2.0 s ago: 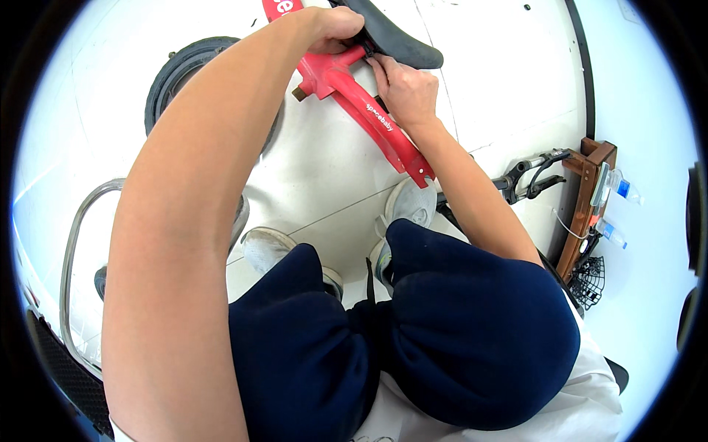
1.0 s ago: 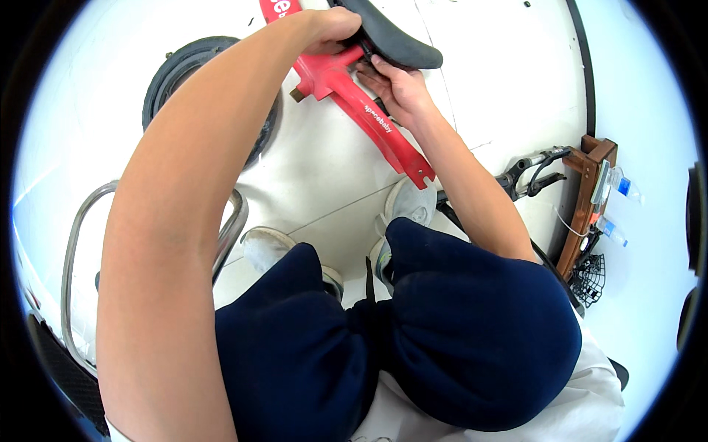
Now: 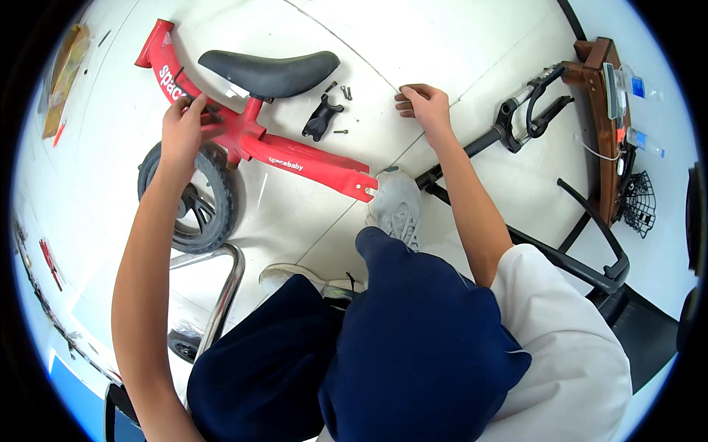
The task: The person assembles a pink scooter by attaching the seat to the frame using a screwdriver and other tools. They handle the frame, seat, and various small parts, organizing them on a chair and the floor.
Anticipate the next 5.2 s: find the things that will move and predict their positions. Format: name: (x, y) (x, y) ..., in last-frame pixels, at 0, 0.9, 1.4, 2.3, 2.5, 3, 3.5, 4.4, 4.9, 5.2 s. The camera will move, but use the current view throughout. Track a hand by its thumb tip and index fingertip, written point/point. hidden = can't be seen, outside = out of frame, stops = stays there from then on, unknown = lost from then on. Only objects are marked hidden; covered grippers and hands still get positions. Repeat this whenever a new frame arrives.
red bike frame with black seat: (238, 133) (238, 133) (228, 134) (235, 132) (233, 132) (229, 133) stops
black hex key: (239, 122) (299, 197) (289, 200) stops
short steel bolt: (341, 131) (339, 132) (345, 127) (355, 117) (352, 118) (354, 116) (349, 117) (349, 116) (346, 116) (343, 116)
left hand: (208, 94)/(212, 101) (278, 208)/(273, 201) (259, 110)/(249, 109) (274, 103)/(262, 104) (273, 103)/(262, 104) (267, 102)/(258, 109) (267, 106)/(270, 120) (265, 106)/(257, 111) (258, 103)/(254, 102) (257, 104)/(253, 108)
right hand: (403, 88)/(398, 90) (348, 136)/(348, 124) unknown

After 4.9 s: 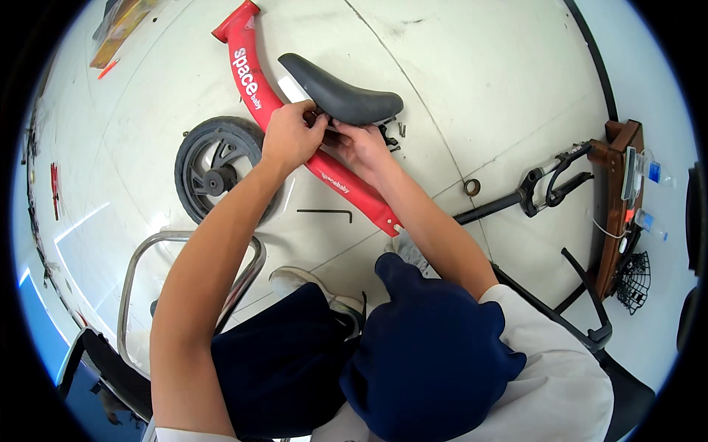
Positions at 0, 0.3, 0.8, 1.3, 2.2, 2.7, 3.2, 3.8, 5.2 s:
red bike frame with black seat: (283, 130) (285, 134) (287, 138) (289, 139) (292, 132) (290, 132) (291, 144) (301, 104) (312, 116)
dark bolt: (387, 121) (387, 121) (387, 121) (387, 121) (387, 121) (387, 121) (387, 120) (379, 106) (338, 89)
left hand: (323, 115)/(317, 113) (322, 116)/(314, 118) (316, 122)/(312, 120) (314, 120)/(308, 118) (322, 136)/(318, 130) (351, 163)/(350, 145) (344, 219)/(353, 202) (356, 179)/(372, 161) (377, 200)/(382, 184)
right hand: (334, 121)/(329, 114) (332, 120)/(331, 113) (327, 125)/(325, 119) (324, 121)/(328, 119) (328, 134)/(329, 131) (364, 162)/(358, 157) (396, 128)/(393, 120) (381, 113)/(376, 110) (347, 92)/(331, 82)

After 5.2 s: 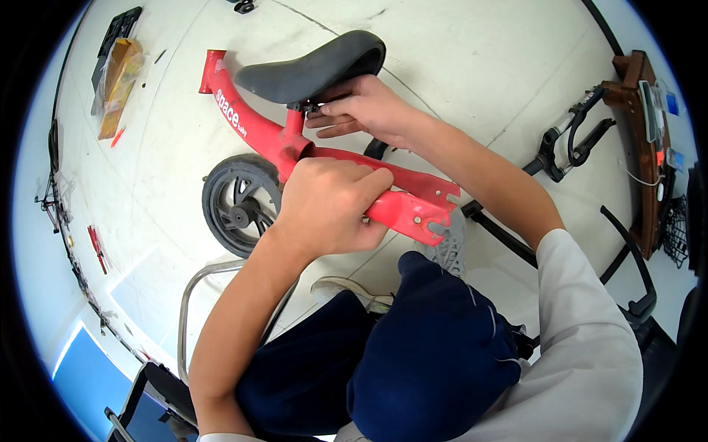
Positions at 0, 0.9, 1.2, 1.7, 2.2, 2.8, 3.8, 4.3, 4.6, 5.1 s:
red bike frame with black seat: (285, 148) (293, 154) (291, 155) (291, 160) (294, 162) (293, 166) (218, 130) (267, 80) (253, 87) (220, 100)
dark bolt: (314, 108) (328, 107) (330, 108) (330, 110) (333, 112) (419, 121) hidden hidden hidden hidden
left hand: (371, 209)/(370, 193) (389, 202)/(393, 186) (391, 201)/(392, 186) (394, 203)/(391, 191) (396, 208)/(391, 195) (374, 228)/(372, 214) (286, 124)/(268, 101) (389, 54)/(388, 40) (385, 48)/(384, 32) (395, 63)/(394, 44)
right hand: (324, 107)/(309, 102) (330, 103)/(325, 117) (334, 102)/(330, 117) (337, 107)/(334, 122) (338, 108)/(334, 122) (425, 125)/(425, 121) (367, 144)/(367, 134) (429, 167)/(418, 154) (142, 372)/(134, 335) outside

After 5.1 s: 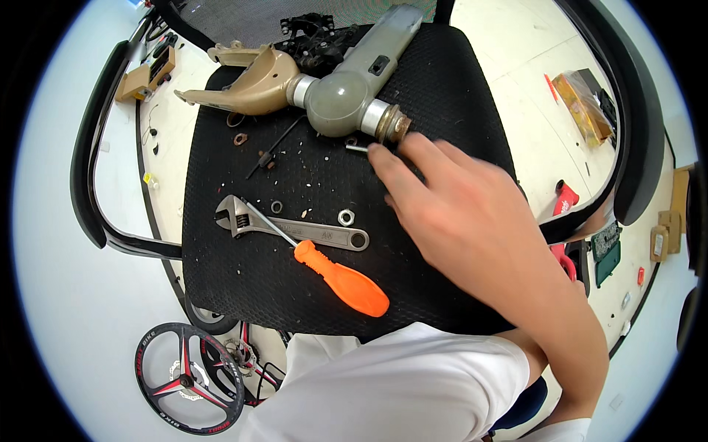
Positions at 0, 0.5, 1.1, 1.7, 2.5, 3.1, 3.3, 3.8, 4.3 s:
red bike frame with black seat: (564, 238) (575, 229) (534, 264) (525, 262) (522, 283) stops
long silver bolt with black end: (361, 148) (555, 278) (529, 313) (521, 323) (542, 288) (543, 287) (542, 286) (542, 290) hidden
left hand: (548, 333)/(553, 332) (554, 340)/(558, 340) (522, 321)/(524, 319) (499, 311)/(500, 309) (499, 336)/(499, 335) (500, 339)/(501, 338) stops
right hand: (416, 200)/(397, 165) (541, 294)/(563, 273) (552, 343)/(549, 339) (531, 326)/(531, 319) (544, 295)/(546, 291) stops

